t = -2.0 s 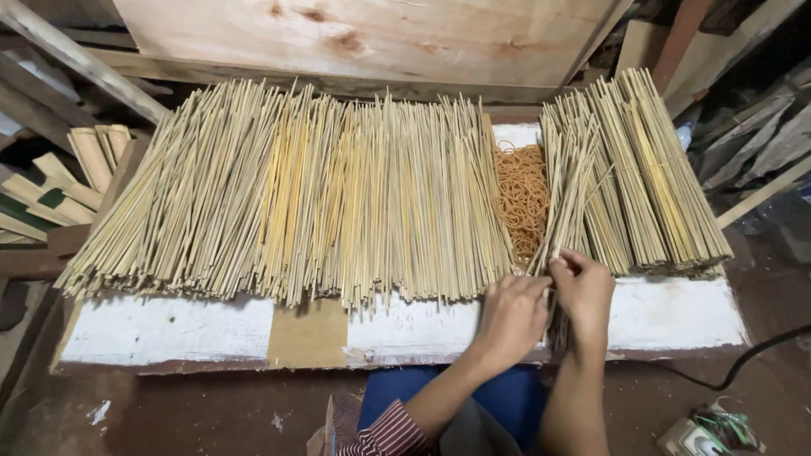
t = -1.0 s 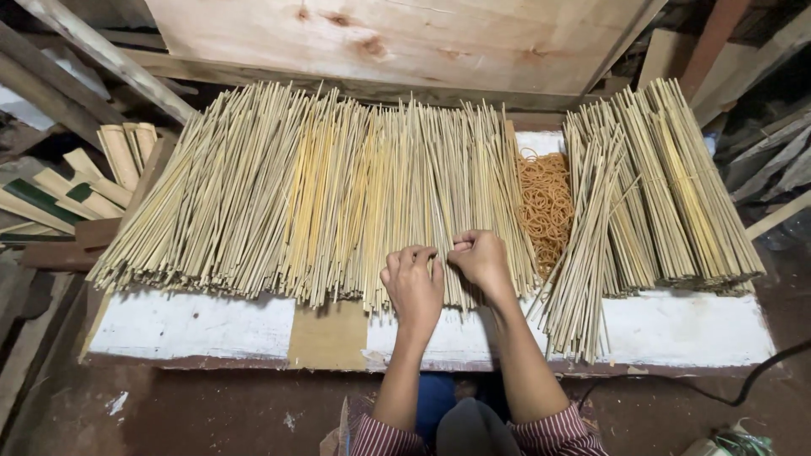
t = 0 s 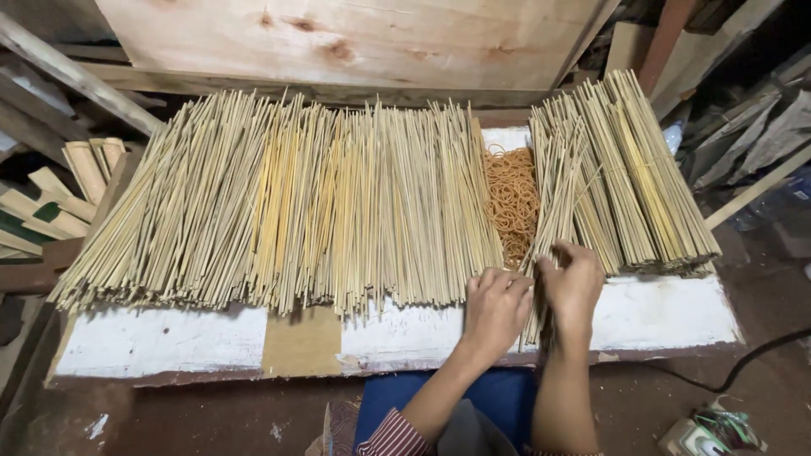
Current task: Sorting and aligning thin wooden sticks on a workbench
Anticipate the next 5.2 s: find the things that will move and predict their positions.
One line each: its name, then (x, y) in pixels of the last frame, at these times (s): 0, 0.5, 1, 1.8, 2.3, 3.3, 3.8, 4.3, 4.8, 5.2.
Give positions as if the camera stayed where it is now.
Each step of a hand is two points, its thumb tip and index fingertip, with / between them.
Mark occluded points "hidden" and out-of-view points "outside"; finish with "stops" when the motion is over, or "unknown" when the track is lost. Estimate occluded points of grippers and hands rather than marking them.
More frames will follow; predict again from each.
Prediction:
few thin wooden sticks: hidden hidden hidden hidden hidden hidden hidden hidden (414, 188) (427, 172)
left hand: (530, 295)/(533, 287) (403, 261)/(404, 253) (412, 266)/(410, 250) (448, 259)/(453, 251) (420, 261)/(420, 250) (462, 266)/(466, 254) (417, 265)/(412, 251) (416, 265)/(415, 248) (418, 260)/(408, 237) (435, 263)/(419, 239)
right hand: (539, 261)/(555, 246) (415, 249)/(419, 240) (417, 249)/(427, 237) (464, 248)/(464, 242) (430, 255)/(433, 240) (476, 249)/(478, 240) (431, 246)/(427, 242) (420, 250)/(426, 240) (424, 247)/(429, 233) (433, 250)/(431, 233)

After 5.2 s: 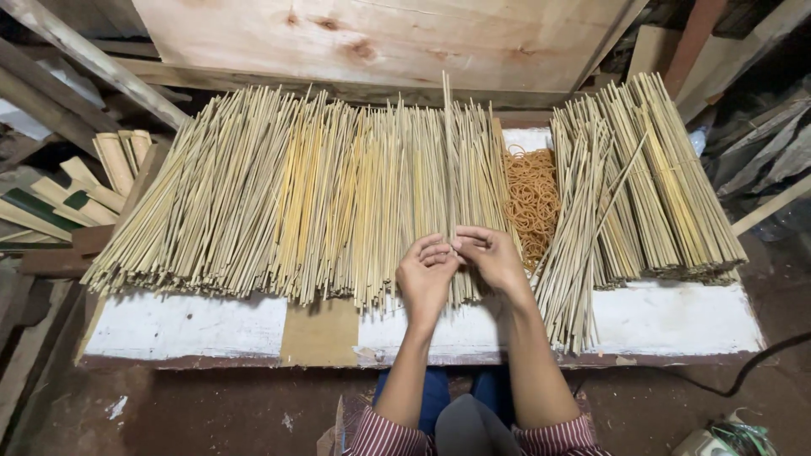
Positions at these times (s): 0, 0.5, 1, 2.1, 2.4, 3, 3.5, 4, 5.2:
bundle of thin wooden sticks: (575, 234) (575, 234) (575, 234) (575, 234) (575, 234) (575, 234) (575, 234) (575, 234) (597, 232)
few thin wooden sticks: (451, 171) (572, 233) hidden hidden hidden hidden hidden hidden hidden
left hand: (457, 262)/(441, 238) (515, 280)/(518, 261) (437, 258)/(434, 251) (434, 260)/(437, 251) (511, 278)/(514, 259) (429, 250)/(430, 240) (434, 256)/(434, 244) (436, 255)/(433, 244) (588, 324)/(539, 274)
right hand: (455, 248)/(453, 232) (553, 264)/(567, 250) (445, 241)/(446, 233) (441, 257)/(446, 243) (513, 254)/(520, 240) (440, 241)/(442, 234) (443, 245)/(445, 241) (437, 243)/(442, 234) (604, 275)/(598, 295)

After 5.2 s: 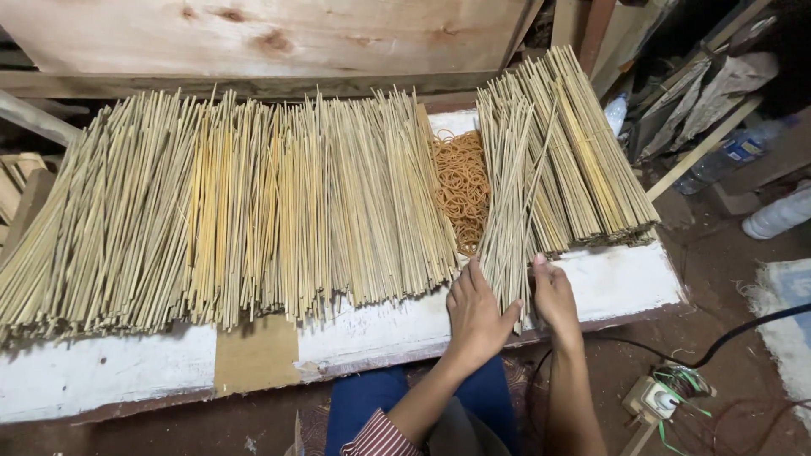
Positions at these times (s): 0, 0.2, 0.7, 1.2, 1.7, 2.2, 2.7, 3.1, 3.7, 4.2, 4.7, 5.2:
bundle of thin wooden sticks: (508, 215) (509, 216) (508, 213) (523, 212) (532, 140) (566, 186) (578, 188) (572, 208) (337, 317) (309, 302) (299, 304) (298, 308)
orange rubber band: hidden hidden hidden hidden hidden hidden hidden hidden hidden hidden (464, 191) (454, 212)
left hand: (522, 303)/(472, 259) (521, 303)/(470, 268) (553, 327)/(504, 276) (518, 264)/(504, 261) (556, 225)/(521, 207) (567, 273)/(541, 212) (579, 273)/(561, 240) (565, 272)/(547, 247) (431, 332)/(428, 261) (365, 284)/(361, 257) (363, 283)/(355, 262) (362, 284)/(353, 259)
right hand: (534, 252)/(534, 270) (531, 249)/(522, 271) (516, 251)/(511, 266) (513, 283)/(516, 286) (483, 293)/(496, 255) (479, 296)/(493, 263) (482, 307)/(496, 280) (472, 307)/(485, 284) (438, 269)/(434, 271) (459, 199)/(452, 193) (460, 195)/(465, 175) (446, 221)/(458, 208)

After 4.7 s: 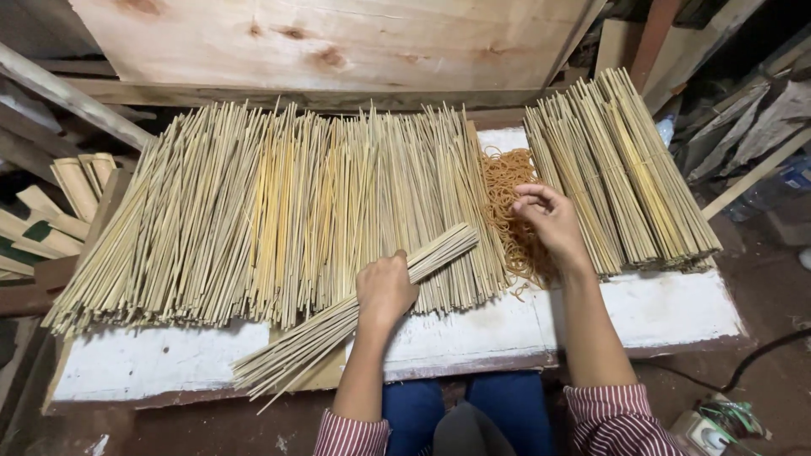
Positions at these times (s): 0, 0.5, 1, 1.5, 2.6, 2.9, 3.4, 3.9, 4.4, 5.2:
bundle of thin wooden sticks: (361, 308) (360, 309) (390, 340) (403, 319) (403, 181) (452, 241) (436, 237) (403, 222) (408, 221) (481, 217)
orange rubber band: (516, 206) (507, 227) (475, 285) (426, 310) (463, 284) (466, 315) (451, 300) (429, 278) (426, 265) hidden
left hand: (410, 291)/(402, 270) (410, 292)/(402, 268) (426, 336)/(420, 301) (443, 328)/(413, 284) (411, 203)/(345, 171) (492, 235)/(468, 245) (464, 234)/(458, 243) (430, 214)/(423, 201) (421, 184)/(419, 196) (514, 220)/(493, 227)
right hand: (512, 211)/(517, 191) (499, 236)/(512, 223) (490, 329)/(453, 273) (520, 259)/(478, 245) (445, 313)/(456, 311) (432, 286)/(440, 283) (423, 295)/(432, 289) (438, 366)/(448, 354) (439, 357)/(439, 351) (493, 329)/(516, 267)

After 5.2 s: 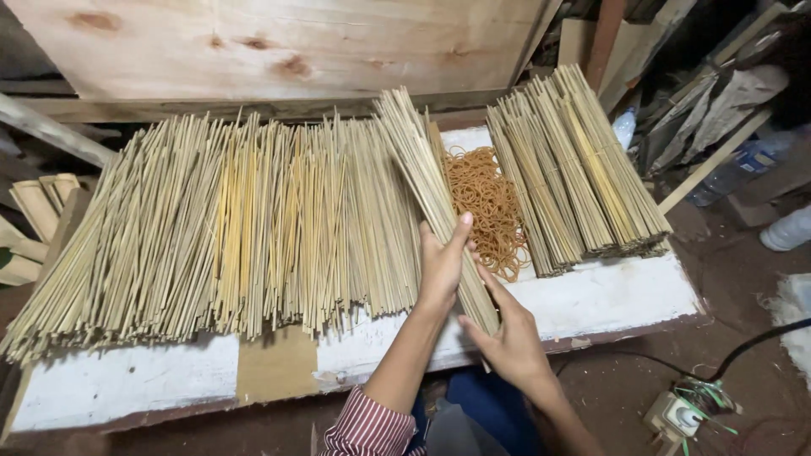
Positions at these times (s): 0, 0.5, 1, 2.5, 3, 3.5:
bundle of thin wooden sticks: (438, 215) (557, 152) (546, 159) (543, 174) stops
thin wooden stick: hidden hidden hidden (379, 192) (510, 218) (504, 254)
left hand: (469, 216)/(452, 225) (576, 196)/(554, 189) (592, 205)/(558, 187) (392, 281)/(392, 267) (504, 320)/(502, 277) (414, 278)/(418, 263)
right hand: (456, 325)/(476, 262) (563, 220)/(566, 192) (564, 219)/(562, 193) (401, 279)/(402, 260) (514, 301)/(518, 284) (426, 270)/(419, 262)

